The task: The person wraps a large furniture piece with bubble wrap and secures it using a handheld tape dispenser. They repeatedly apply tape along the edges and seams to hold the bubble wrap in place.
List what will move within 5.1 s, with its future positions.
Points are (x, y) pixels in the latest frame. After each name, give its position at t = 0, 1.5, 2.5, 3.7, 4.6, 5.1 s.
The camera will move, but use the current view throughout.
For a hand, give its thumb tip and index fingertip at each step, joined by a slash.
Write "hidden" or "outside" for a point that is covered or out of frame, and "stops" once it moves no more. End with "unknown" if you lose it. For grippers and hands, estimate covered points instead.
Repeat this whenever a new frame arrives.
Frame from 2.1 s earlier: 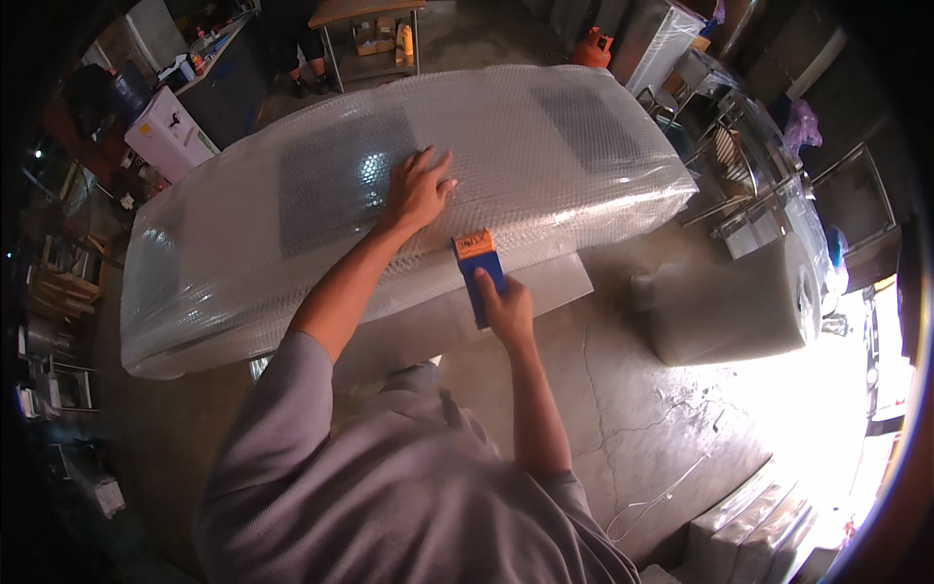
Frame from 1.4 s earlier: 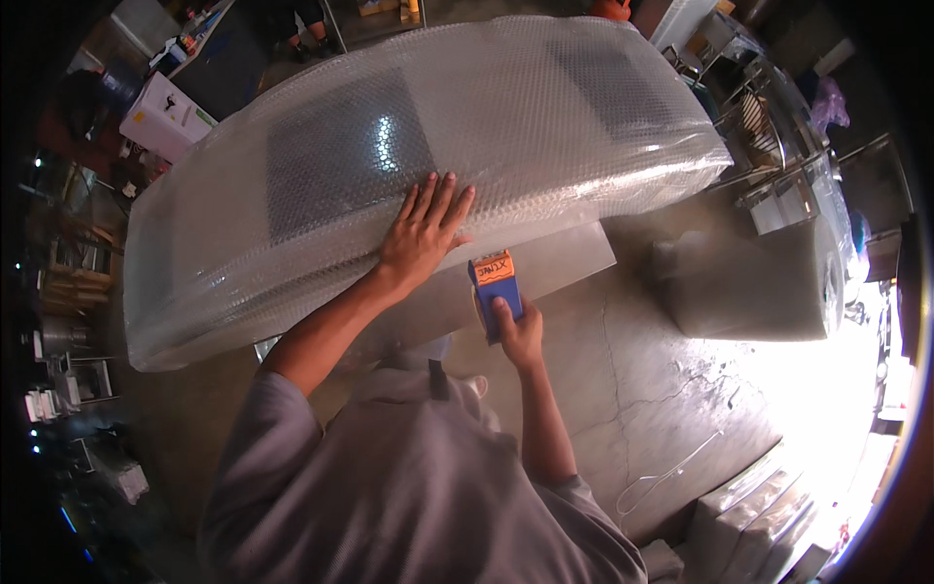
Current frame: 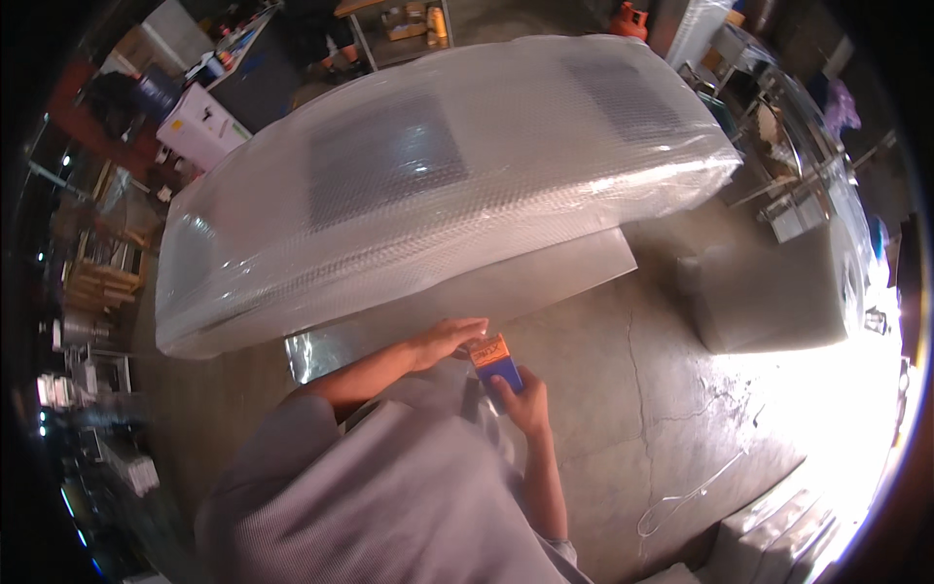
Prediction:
blue and orange tape dispenser: (496, 371) (406, 314) (418, 315) (345, 369) (323, 322) (329, 327)
left hand: (482, 321)/(489, 327) (384, 280)/(375, 229) (391, 317)/(413, 281) (321, 336)/(333, 341) (308, 221)/(302, 192) (305, 300)/(300, 261)
right hand: (494, 377)/(504, 379) (396, 319)/(415, 331) (409, 318)/(427, 327) (336, 385)/(367, 372) (312, 328)/(333, 340) (319, 335)/(338, 345)

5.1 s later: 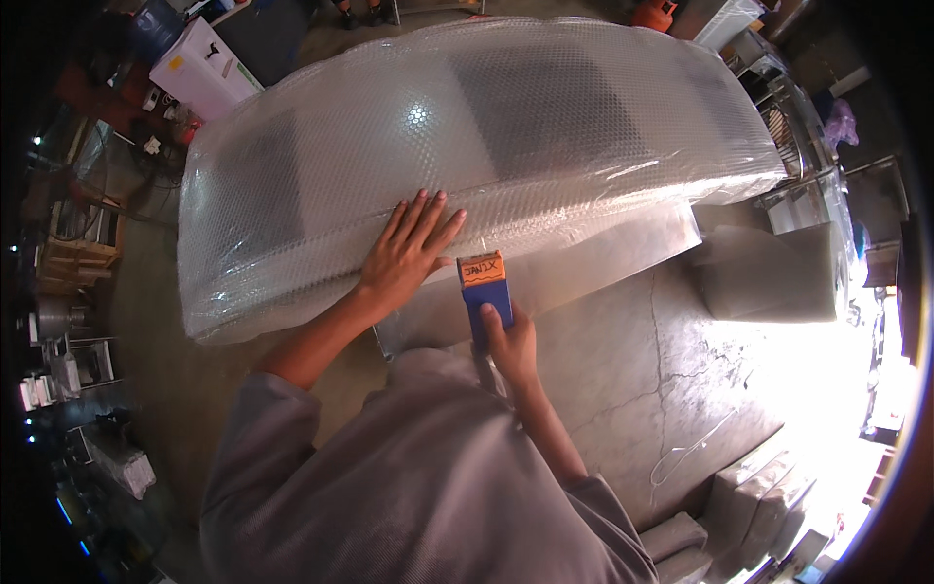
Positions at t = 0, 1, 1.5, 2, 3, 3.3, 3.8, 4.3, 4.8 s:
blue and orange tape dispenser: (486, 295) (493, 322) (474, 360) (368, 324) (373, 332) (383, 344) (377, 315) (381, 316) (371, 384)
left hand: (448, 264)/(460, 215) (447, 267)/(482, 251) (451, 332)/(462, 323) (351, 271)/(360, 269) (342, 233)/(346, 188) (339, 300)/(340, 257) (331, 292)/(339, 258) (329, 289)/(339, 256) (338, 368)/(333, 327)
right hand: (483, 306)/(489, 316) (483, 309)/(511, 313) (468, 374)/(481, 361) (360, 344)/(385, 342) (364, 343)/(384, 351) (375, 355)/(391, 357) (371, 317)/(380, 318) (377, 319)/(393, 334) (365, 400)/(386, 389)

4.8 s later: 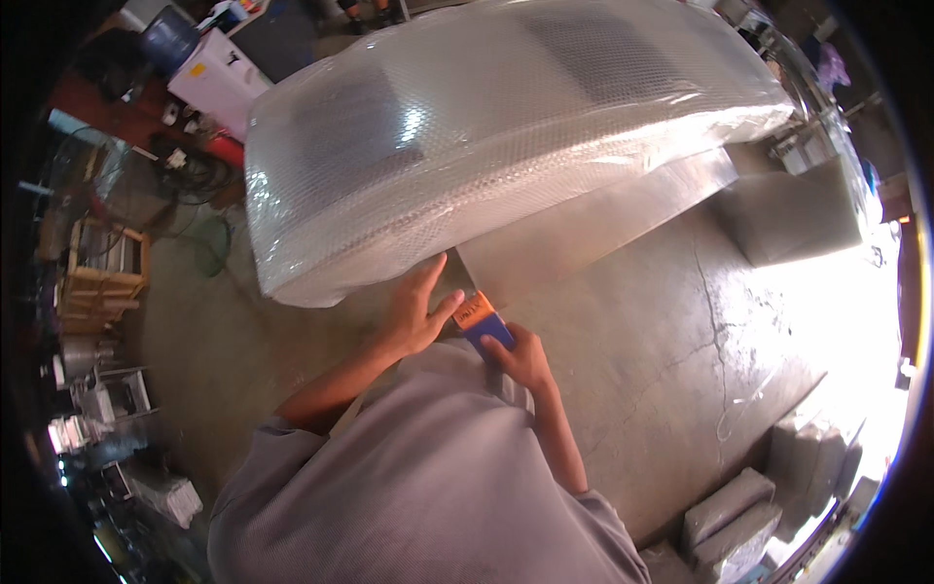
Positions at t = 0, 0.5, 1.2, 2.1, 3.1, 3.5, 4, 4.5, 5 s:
blue and orange tape dispenser: (483, 326) (453, 359) (413, 282) (418, 280) (451, 309) (484, 375) (378, 338) (353, 318) (373, 327)
left hand: (460, 299)/(447, 258) (424, 322)/(436, 321) (375, 183)/(372, 148) (372, 252)/(383, 212) (389, 277)/(414, 252) (433, 323)/(433, 292) (353, 294)/(364, 298) (306, 208)/(289, 169) (325, 290)/(321, 246)
right hand: (483, 340)/(496, 333) (449, 378)/(469, 354) (404, 285)/(425, 301) (415, 282)/(421, 290) (444, 311)/(468, 311) (477, 381)/(491, 387) (364, 354)/(393, 336) (344, 326)/(366, 330) (365, 337)/(383, 339)

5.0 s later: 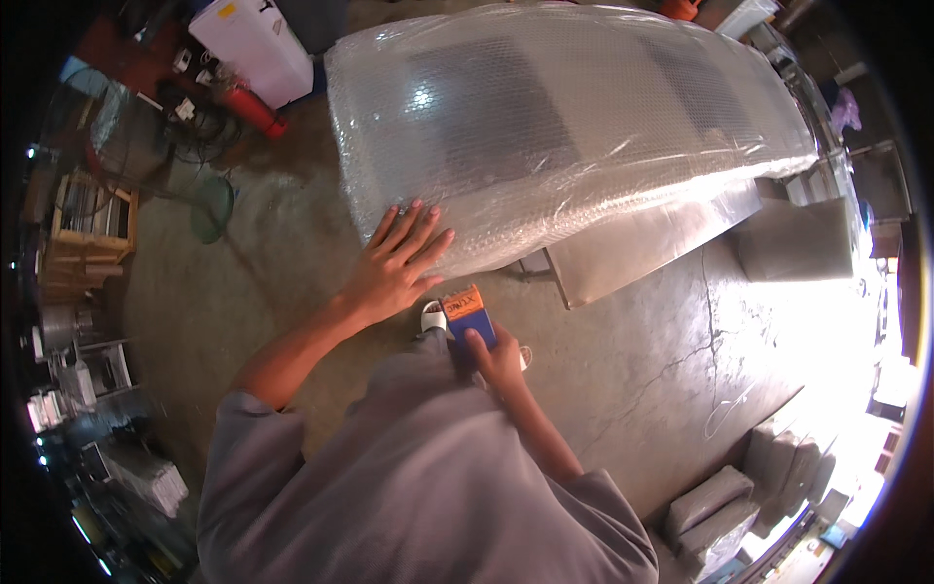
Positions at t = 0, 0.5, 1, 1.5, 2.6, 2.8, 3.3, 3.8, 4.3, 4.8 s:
blue and orange tape dispenser: (468, 320) (460, 308) (471, 345) (551, 354) (431, 348) (425, 343) (438, 312) (518, 280) (665, 213) (745, 187)
left hand: (436, 279)/(448, 230) (434, 303)/(461, 277) (415, 284)/(441, 261) (434, 325)/(438, 291) (363, 293)/(378, 294) (342, 243)/(359, 245) (359, 206)/(355, 190) (352, 203)/(348, 177) (509, 186)/(475, 148) (447, 173)/(407, 154)
right hand: (464, 331)/(474, 333) (455, 312)/(469, 321) (459, 331)/(477, 326) (545, 361)/(555, 365) (431, 374)/(458, 346) (416, 368)/(446, 350) (420, 339)/(449, 321) (496, 304)/(529, 289) (652, 230)/(668, 225) (737, 197)/(746, 195)

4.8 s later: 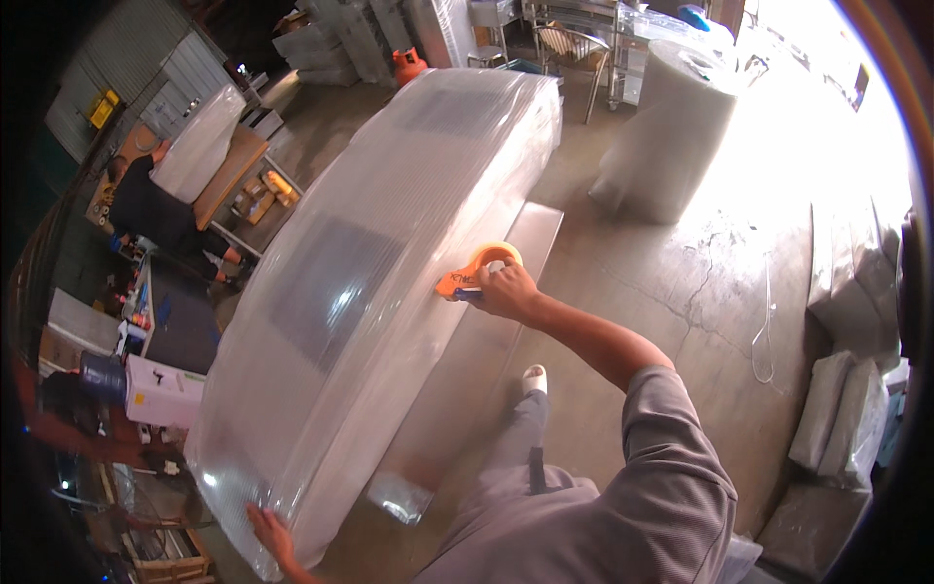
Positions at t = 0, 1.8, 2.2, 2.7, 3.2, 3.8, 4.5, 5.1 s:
blue and orange tape dispenser: (476, 276) (527, 102) (536, 77) (546, 62) (566, 265) (369, 498) (242, 550) (264, 497)
left hand: (264, 508)/(249, 503) (552, 111)/(542, 110) (553, 102)/(540, 107) (545, 90)/(533, 97) (564, 301)/(551, 300) (360, 525)/(355, 516) (286, 546)/(285, 543) (272, 565)/(265, 562)
right hand: (474, 301)/(489, 277) (542, 106)/(524, 99) (534, 70)/(541, 83) (557, 58)/(536, 69) (585, 254)/(547, 262) (369, 507)/(365, 485) (241, 560)/(249, 544) (265, 515)/(271, 489)

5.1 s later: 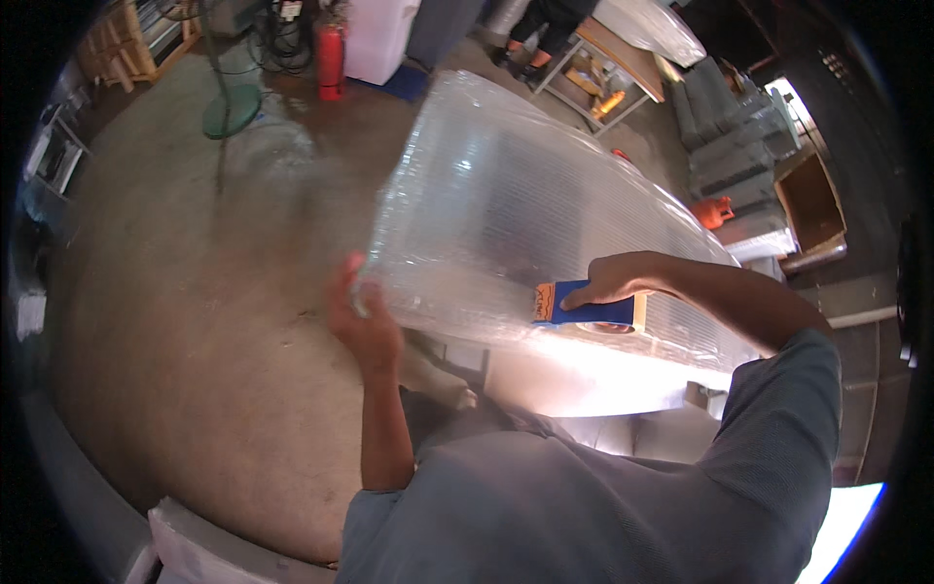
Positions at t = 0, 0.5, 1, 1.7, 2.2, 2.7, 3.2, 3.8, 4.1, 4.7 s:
blue and orange tape dispenser: (587, 305) (651, 336) (725, 360) (750, 370) (742, 376) (710, 380) (710, 364) (729, 308) (732, 284) (737, 283)
left hand: (377, 281)/(360, 259) (501, 328)/(503, 295) (652, 354)/(653, 334) (608, 322)/(595, 310) (736, 389)/(738, 374) (716, 389)/(713, 379) (718, 385)/(707, 391) (725, 361)/(720, 363) (741, 288)/(732, 288) (733, 312)/(729, 312)
right hand: (555, 305)/(591, 309) (646, 340)/(660, 336) (714, 361)/(724, 362) (746, 372)/(750, 372) (745, 379)/(739, 378) (714, 381)/(706, 380) (712, 363)/(708, 360) (730, 306)/(726, 311) (737, 288)/(727, 279) (740, 285)/(736, 277)

